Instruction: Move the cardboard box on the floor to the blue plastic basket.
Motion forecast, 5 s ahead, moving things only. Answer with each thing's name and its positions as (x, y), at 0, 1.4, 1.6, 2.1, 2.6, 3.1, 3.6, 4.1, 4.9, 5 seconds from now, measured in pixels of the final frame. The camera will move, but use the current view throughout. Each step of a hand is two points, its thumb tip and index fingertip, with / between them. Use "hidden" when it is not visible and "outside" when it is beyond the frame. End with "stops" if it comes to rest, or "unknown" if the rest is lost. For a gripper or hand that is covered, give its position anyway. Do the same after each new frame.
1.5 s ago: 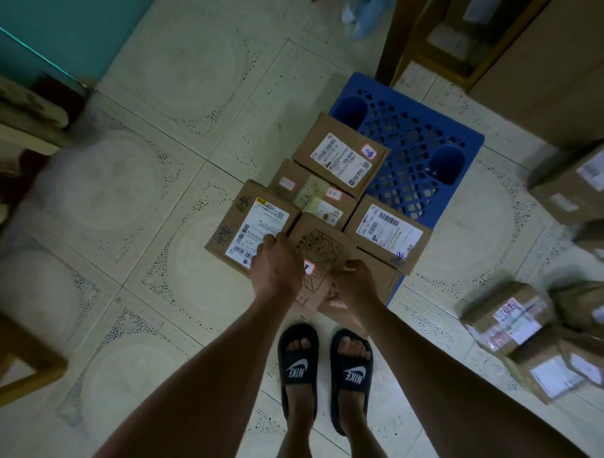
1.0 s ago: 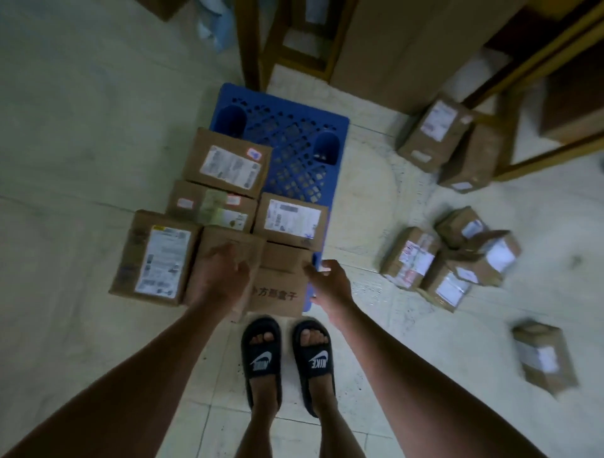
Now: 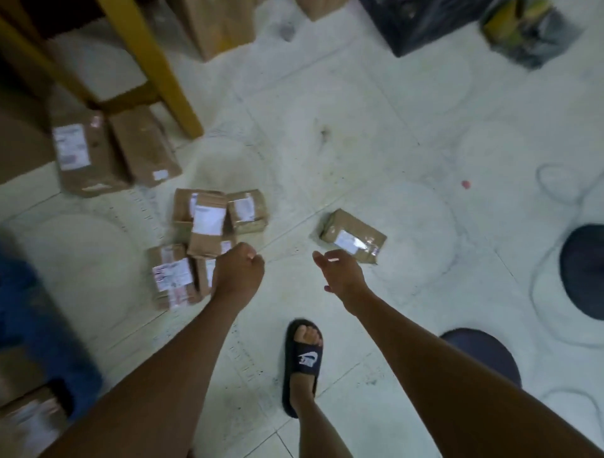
long ridged cardboard box: (354, 237) (352, 226) (316, 205) (120, 330) outside outside outside outside stops
left hand: (255, 256)/(256, 259) (331, 213)/(328, 214) (289, 207)/(282, 209) (70, 391)/(79, 386) outside outside outside outside (118, 323)/(122, 318) (144, 291)/(145, 287)
right hand: (313, 249)/(321, 256) (376, 217)/(379, 217) (339, 183)/(344, 177) (117, 303)/(133, 280) outside outside outside outside (198, 257)/(210, 252) (213, 237)/(228, 234)

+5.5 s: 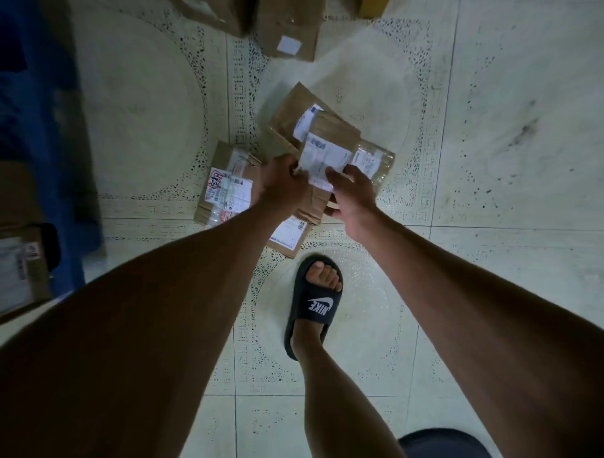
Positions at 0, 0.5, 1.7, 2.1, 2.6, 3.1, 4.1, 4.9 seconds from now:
narrow brown cardboard box: (323, 162) (165, 80) outside outside outside outside stops
cardboard box with large white label: (288, 233) (288, 233) (288, 233) (288, 233) (288, 233) (288, 233) (288, 233) (275, 214)
left hand: (302, 167)/(303, 173) (115, 107)/(137, 113) outside outside outside outside (255, 184)/(253, 175) (245, 201)/(240, 215)
right hand: (329, 171)/(331, 170) (166, 33)/(239, 50) outside outside outside outside (332, 209)/(338, 208) (286, 225)/(292, 201)

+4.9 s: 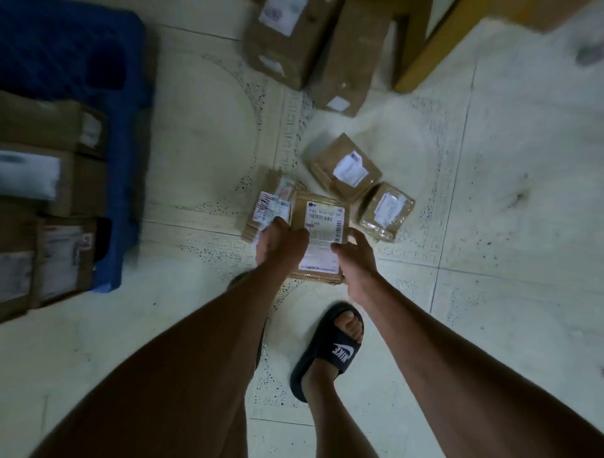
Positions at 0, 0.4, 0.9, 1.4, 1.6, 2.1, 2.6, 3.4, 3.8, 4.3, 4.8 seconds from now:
cardboard box with large white label: (319, 237) (169, 165) outside outside outside outside outside outside stops
left hand: (303, 222)/(294, 233) (97, 158)/(112, 164) outside outside outside outside outside outside outside (178, 214)/(182, 207) (370, 216)/(364, 211)
right hand: (332, 247)/(337, 228) (142, 138)/(154, 112) outside outside outside outside outside outside outside/(6, 51) (315, 172)/(320, 194) (424, 212)/(430, 211)

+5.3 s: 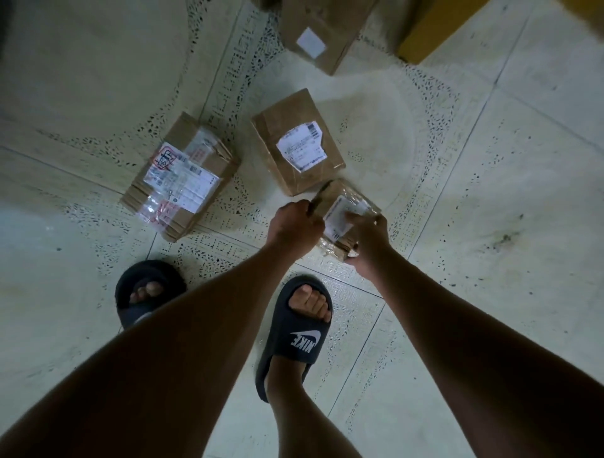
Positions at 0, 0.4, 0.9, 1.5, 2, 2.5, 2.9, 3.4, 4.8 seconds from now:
small square taped cardboard box: (343, 217) (311, 202) hidden hidden outside outside outside stops
cardboard box with red-printed tape: (180, 177) (180, 177) (180, 177) (180, 177) (180, 177) (180, 177) (180, 177) (180, 177) (133, 139)
left hand: (317, 215)/(313, 217) (257, 208)/(260, 208) unknown
right hand: (345, 221)/(363, 211) (266, 164)/(298, 172) unknown

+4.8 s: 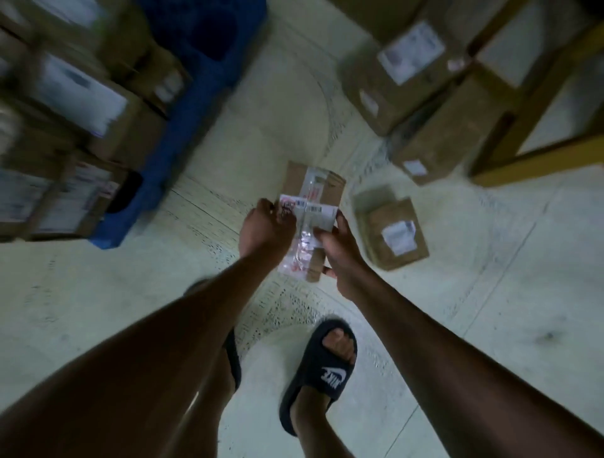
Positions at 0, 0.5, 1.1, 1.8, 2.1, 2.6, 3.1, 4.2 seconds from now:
cardboard box with red-printed tape: (309, 221) outside outside outside outside outside outside outside
left hand: (288, 204)/(280, 208) outside outside outside outside outside outside outside
right hand: (309, 227)/(313, 208) outside outside outside outside (19, 40)/(22, 31) (28, 28)/(23, 27) (32, 38)/(47, 79)

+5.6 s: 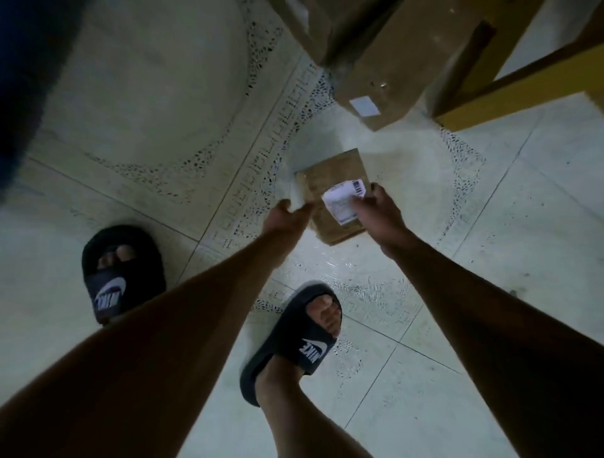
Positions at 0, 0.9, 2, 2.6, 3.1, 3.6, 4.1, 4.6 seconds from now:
small cardboard box with torn label: (335, 195) hidden hidden outside outside outside outside outside

